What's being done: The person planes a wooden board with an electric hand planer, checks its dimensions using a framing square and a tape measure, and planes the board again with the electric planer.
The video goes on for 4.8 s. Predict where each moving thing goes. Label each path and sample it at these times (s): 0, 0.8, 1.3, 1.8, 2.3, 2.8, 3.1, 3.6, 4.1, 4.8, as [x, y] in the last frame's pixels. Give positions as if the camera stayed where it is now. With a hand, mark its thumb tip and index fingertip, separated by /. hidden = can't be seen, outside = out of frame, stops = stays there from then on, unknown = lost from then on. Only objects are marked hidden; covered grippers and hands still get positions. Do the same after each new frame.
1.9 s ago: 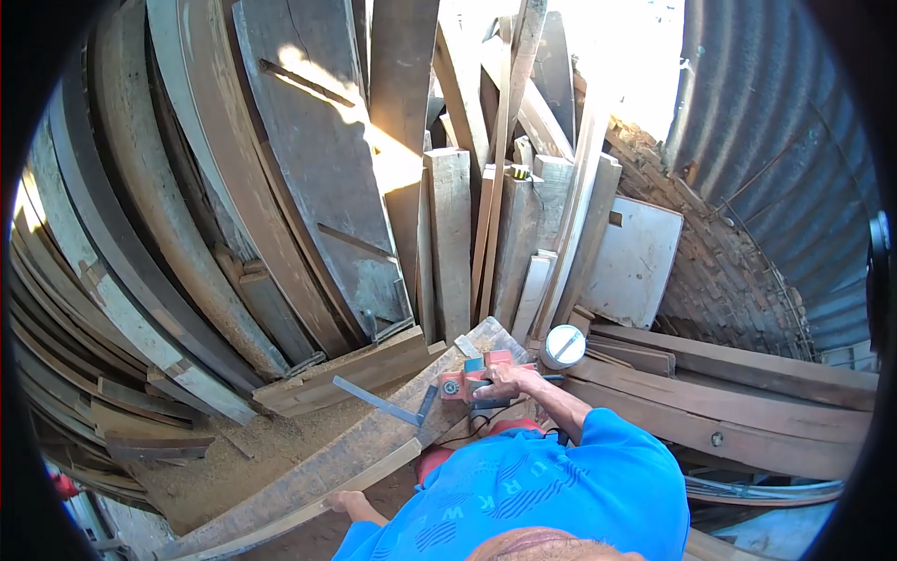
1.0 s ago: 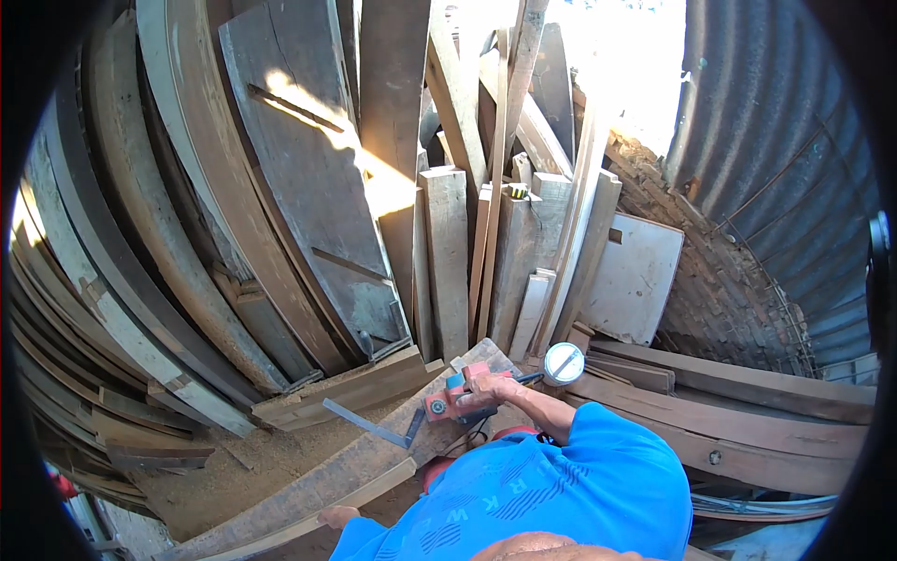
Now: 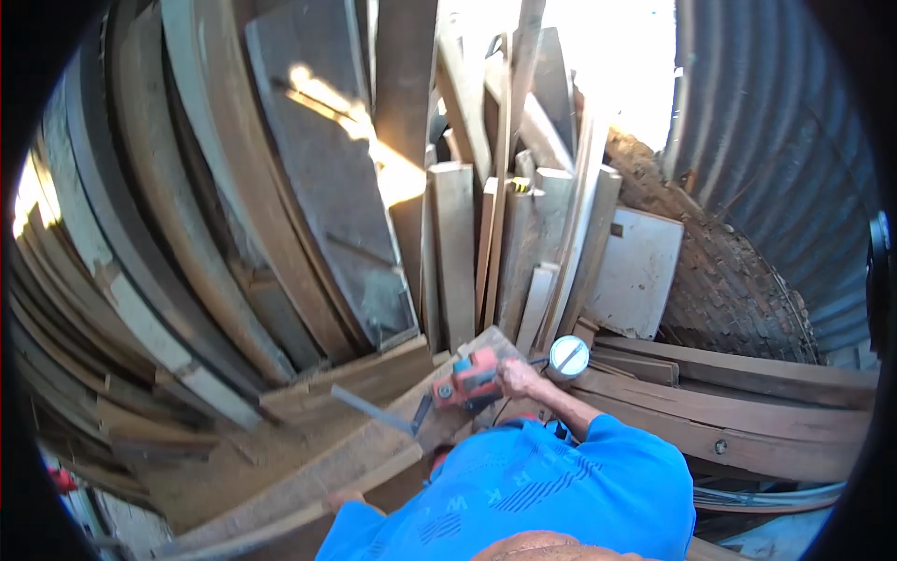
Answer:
long pale wooden board: [301, 518] [295, 515] [294, 519] [290, 521] [294, 528] [300, 516] [307, 504] [306, 497] [306, 500] [298, 523]
yellow and black tape measure: [520, 184] [520, 184] [520, 184] [520, 184] [520, 184] [520, 184] [518, 185] [512, 186] [519, 194] [550, 376]
left hand: [357, 500]/[349, 497] [322, 504]/[338, 497] [355, 500]/[347, 501] [329, 487]/[336, 488] [328, 500]/[346, 494] [349, 479]/[367, 481] [382, 459]/[386, 468] stops
right hand: [496, 379]/[504, 377] [412, 385]/[415, 377] [465, 370]/[472, 365] [455, 394]/[458, 387] [495, 356]/[498, 349] [534, 220]/[543, 202] [521, 193]/[528, 177] [509, 189]/[517, 172] [519, 193]/[520, 183] [552, 388]/[554, 381]

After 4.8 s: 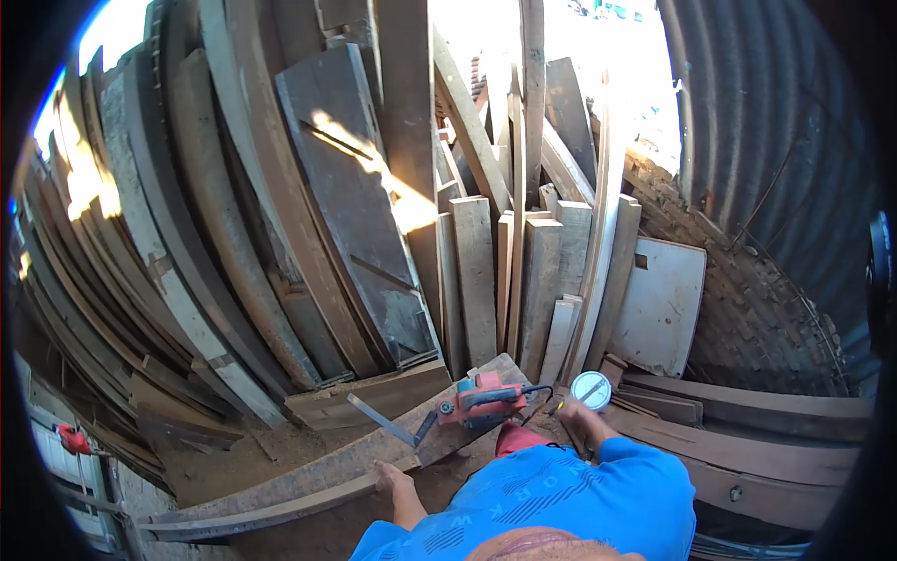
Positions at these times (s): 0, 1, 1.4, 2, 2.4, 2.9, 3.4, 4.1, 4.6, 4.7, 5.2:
long pale wooden board: [287, 506] [286, 515] [291, 513] [286, 548] outside outside outside outside stops
yellow and black tape measure: [559, 407] hidden hidden [426, 465] [433, 531] [375, 526] outside [339, 537] [342, 530] stops
left hand: [379, 462]/[384, 479] [378, 464]/[388, 475] [382, 461]/[385, 461] [379, 527]/[369, 504] outside outside outside outside outside outside outside
right hand: [556, 417]/[560, 412] [549, 458]/[549, 455] [552, 448]/[552, 444] [407, 470]/[411, 476] [409, 550]/[421, 549] [345, 531]/[351, 538] outside [345, 547]/[327, 553] [346, 538]/[327, 547] stops

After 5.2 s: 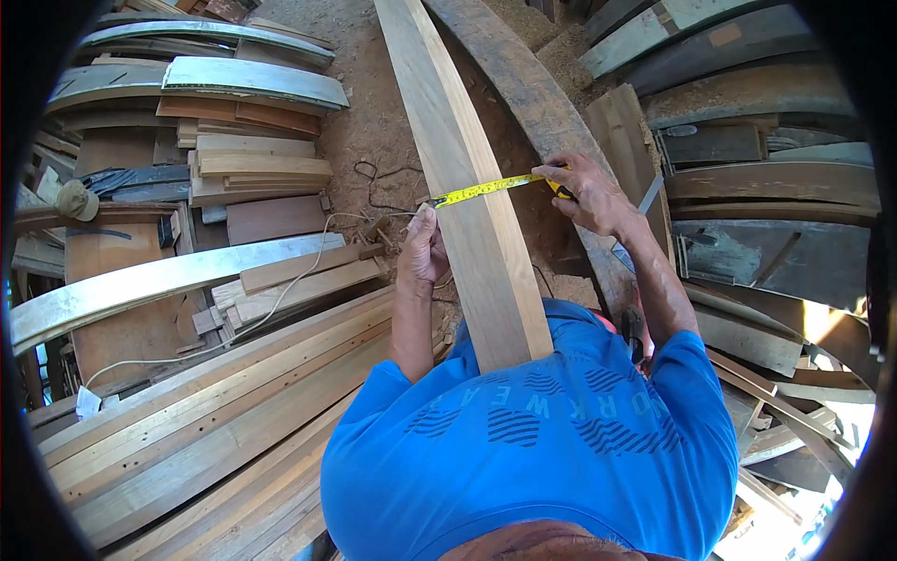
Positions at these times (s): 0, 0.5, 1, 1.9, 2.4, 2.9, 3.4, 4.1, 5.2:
long pale wooden board: [460, 168] [461, 177] [465, 176] [471, 120] [537, 24] [604, 176] [530, 141] [560, 145] [531, 128]
yellow and black tape measure: [561, 187] [567, 208] [569, 208] [610, 257] [627, 280] [665, 285] [725, 387] [754, 428] [757, 417]
left hand: [431, 211]/[447, 203] [425, 223]/[453, 211] [435, 229]/[458, 214] [367, 183]/[536, 120] [311, 34]/outside [543, 166]/[627, 151] [547, 225]/[551, 223] [563, 220]/[557, 218] [584, 228]/[575, 229]
right hand: [561, 201]/[540, 169] [570, 224]/[547, 196] [575, 223]/[549, 194] [597, 271]/[588, 238] [625, 286]/[618, 263] [688, 271]/[665, 267] [725, 384]/[729, 385] [756, 418]/[757, 430] [649, 357]/[658, 356]

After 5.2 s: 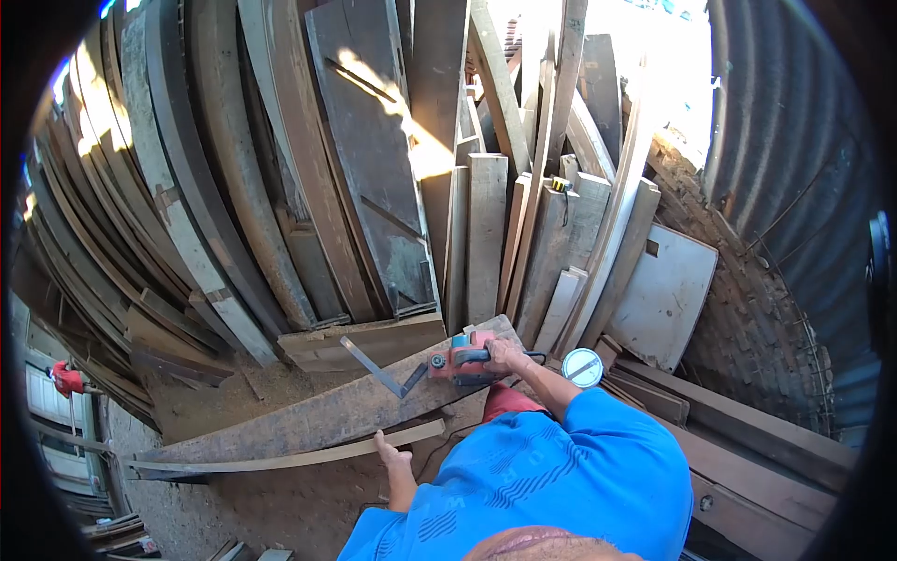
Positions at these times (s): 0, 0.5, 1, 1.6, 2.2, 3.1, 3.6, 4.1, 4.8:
long pale wooden board: [294, 460] [290, 462] [280, 470] [260, 484] [259, 451] stops
left hand: [375, 429]/[383, 429] [376, 429]/[381, 429] [382, 428]/[387, 425] [400, 434]/[402, 434] [342, 417]/[345, 419] [332, 435]/[319, 439] [335, 434]/[314, 434] [308, 435]/[329, 439] [310, 433]/[329, 436]
right hand: [487, 366]/[490, 351] [489, 366]/[491, 355] [478, 370]/[482, 350] [488, 366]/[486, 333] [487, 362]/[489, 355] [465, 370]/[471, 352] stops

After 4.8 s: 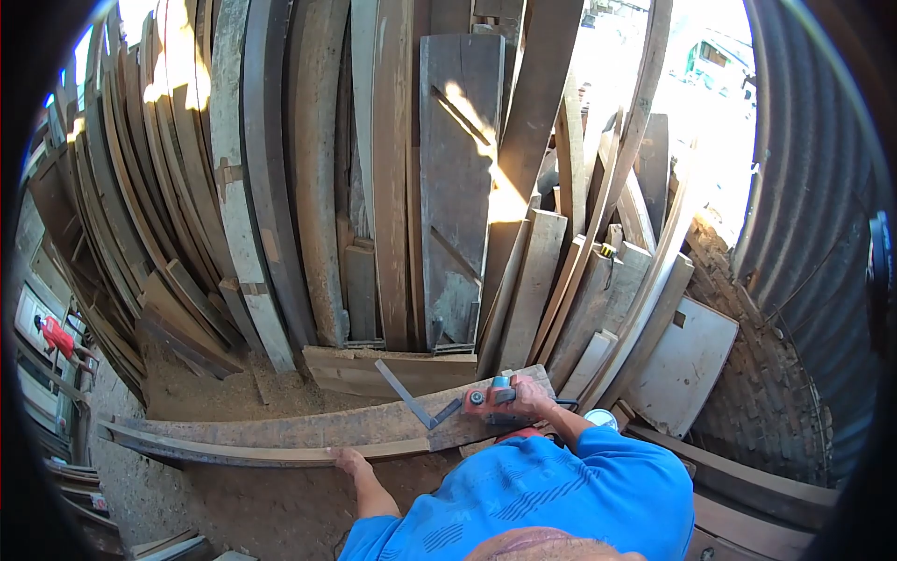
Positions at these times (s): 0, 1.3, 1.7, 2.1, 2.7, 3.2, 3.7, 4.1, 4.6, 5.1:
left hand: [328, 447]/[344, 454] [401, 446]/[419, 422] unknown

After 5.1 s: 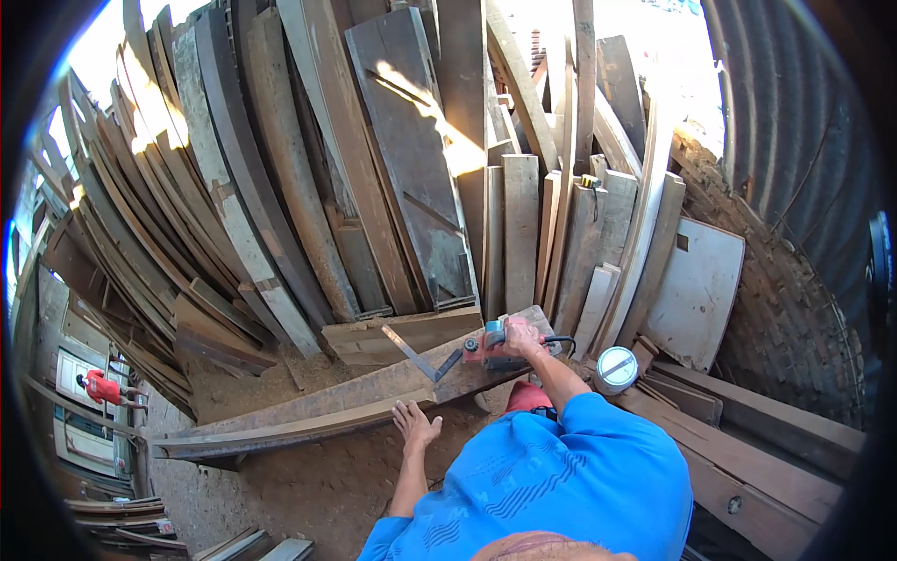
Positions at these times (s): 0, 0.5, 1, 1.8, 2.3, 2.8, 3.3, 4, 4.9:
red electric hand planer: [499, 345] [498, 347] [498, 347] [498, 347] [498, 347] [498, 347] [498, 347] [488, 345] [404, 381]
left hand: [440, 419]/[412, 404] [461, 444]/[475, 444] [463, 437]/[478, 438] [451, 431]/[465, 436] [447, 446]/[460, 449] [449, 448]/[461, 451] [442, 439]/[450, 444] [438, 402]/[407, 395] [499, 430]/[491, 433]
right hand: [500, 348]/[509, 330] [490, 353]/[498, 328] [477, 432]/[484, 430] [474, 426]/[480, 426] [473, 434]/[478, 434] [476, 439]/[478, 440] [476, 386]/[474, 386] [508, 350]/[509, 340] [412, 376]/[431, 378]

